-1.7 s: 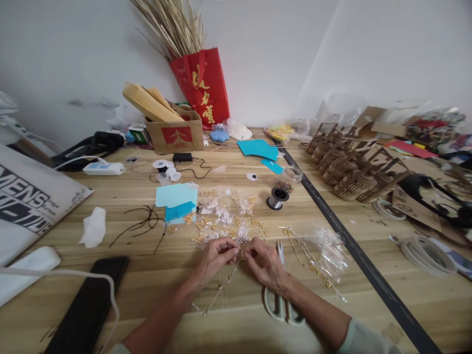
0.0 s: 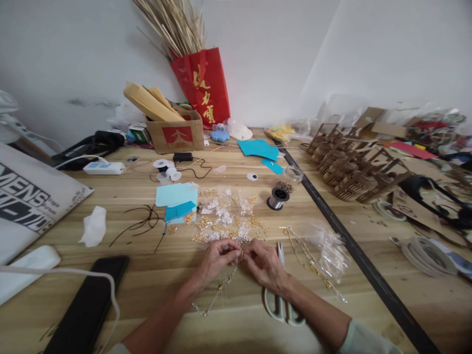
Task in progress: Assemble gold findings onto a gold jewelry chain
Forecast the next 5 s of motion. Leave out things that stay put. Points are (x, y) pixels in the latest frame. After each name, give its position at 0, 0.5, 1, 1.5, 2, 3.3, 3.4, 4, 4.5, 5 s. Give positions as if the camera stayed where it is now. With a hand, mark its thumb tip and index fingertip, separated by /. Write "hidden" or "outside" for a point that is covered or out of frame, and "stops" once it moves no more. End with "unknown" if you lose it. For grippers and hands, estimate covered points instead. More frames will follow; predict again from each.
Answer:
left hand: (244, 253)/(241, 254) (243, 249)/(241, 257) (244, 250)/(239, 255) (241, 248)/(238, 256) (237, 246)/(235, 252) (242, 249)/(239, 256) (242, 250)/(239, 255) (244, 257)/(241, 260) (245, 258)/(248, 263) (245, 257)/(243, 267)
right hand: (245, 255)/(246, 260) (245, 254)/(244, 259) (243, 255)/(242, 259) (242, 256)/(242, 260) (242, 257)/(243, 260) (241, 259)/(240, 261) (241, 262)/(240, 261) (245, 254)/(247, 257) (252, 249)/(252, 251) (260, 246)/(259, 248)

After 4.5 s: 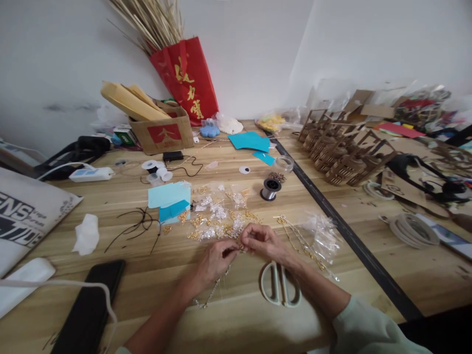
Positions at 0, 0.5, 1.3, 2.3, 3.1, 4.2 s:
left hand: (239, 250)/(243, 255) (239, 250)/(238, 259) (241, 251)/(243, 256) (238, 248)/(236, 257) (238, 251)/(234, 258) (228, 240)/(224, 244)
right hand: (243, 241)/(245, 243) (250, 238)/(250, 239) (254, 240)/(255, 242) (244, 243)/(245, 245) (242, 244)/(242, 246) (252, 235)/(251, 237)

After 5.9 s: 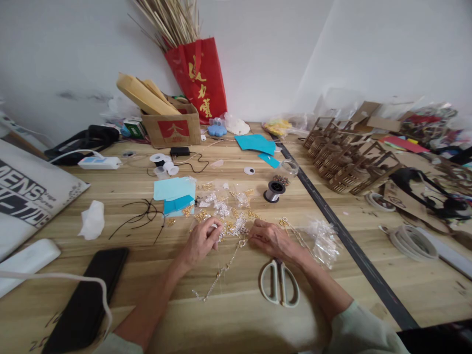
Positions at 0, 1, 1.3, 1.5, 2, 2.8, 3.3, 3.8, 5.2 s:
left hand: (223, 228)/(222, 233) (228, 231)/(224, 232) (226, 230)/(224, 231) (229, 230)/(225, 232) (237, 241)/(234, 245) (243, 250)/(238, 250) (240, 244)/(235, 245) stops
right hand: (252, 237)/(251, 241) (252, 246)/(246, 252) (248, 245)/(246, 250) (245, 245)/(247, 252) (242, 245)/(239, 249) (243, 239)/(243, 248) (250, 231)/(251, 238) (255, 229)/(249, 219) (242, 242)/(237, 245)

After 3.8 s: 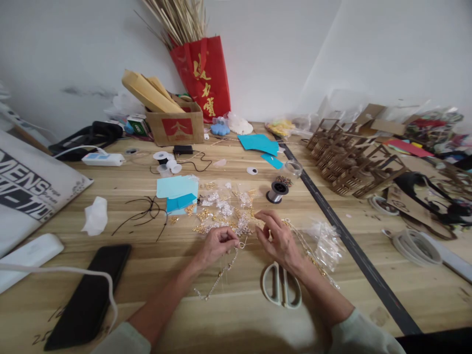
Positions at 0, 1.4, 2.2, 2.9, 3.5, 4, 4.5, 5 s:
right hand: (258, 229)/(253, 219) (245, 242)/(240, 245) (244, 246)/(238, 245) (249, 240)/(243, 238) (243, 243)/(243, 240) (243, 241)/(242, 236) (243, 242)/(239, 246) (244, 242)/(240, 246)

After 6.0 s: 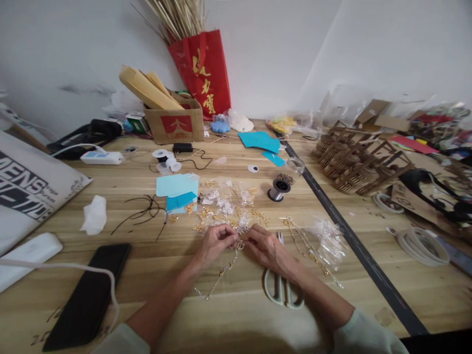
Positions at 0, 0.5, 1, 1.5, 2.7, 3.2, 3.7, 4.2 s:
left hand: (242, 237)/(237, 240) (241, 240)/(237, 242) (240, 244)/(240, 246) (243, 244)/(242, 248) (245, 242)/(239, 245) (246, 245)/(239, 247) stops

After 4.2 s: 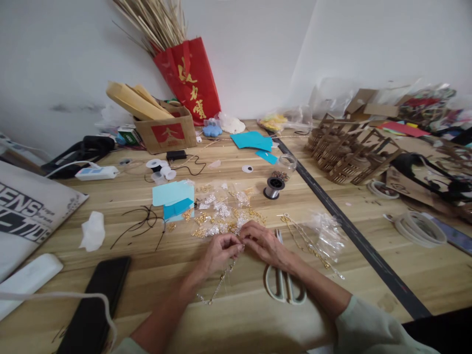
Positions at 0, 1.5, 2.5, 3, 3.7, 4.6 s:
left hand: (247, 247)/(240, 251) (242, 242)/(237, 246) (240, 241)/(236, 245) (241, 238)/(235, 242) (244, 248)/(238, 244) (244, 246)/(238, 247)

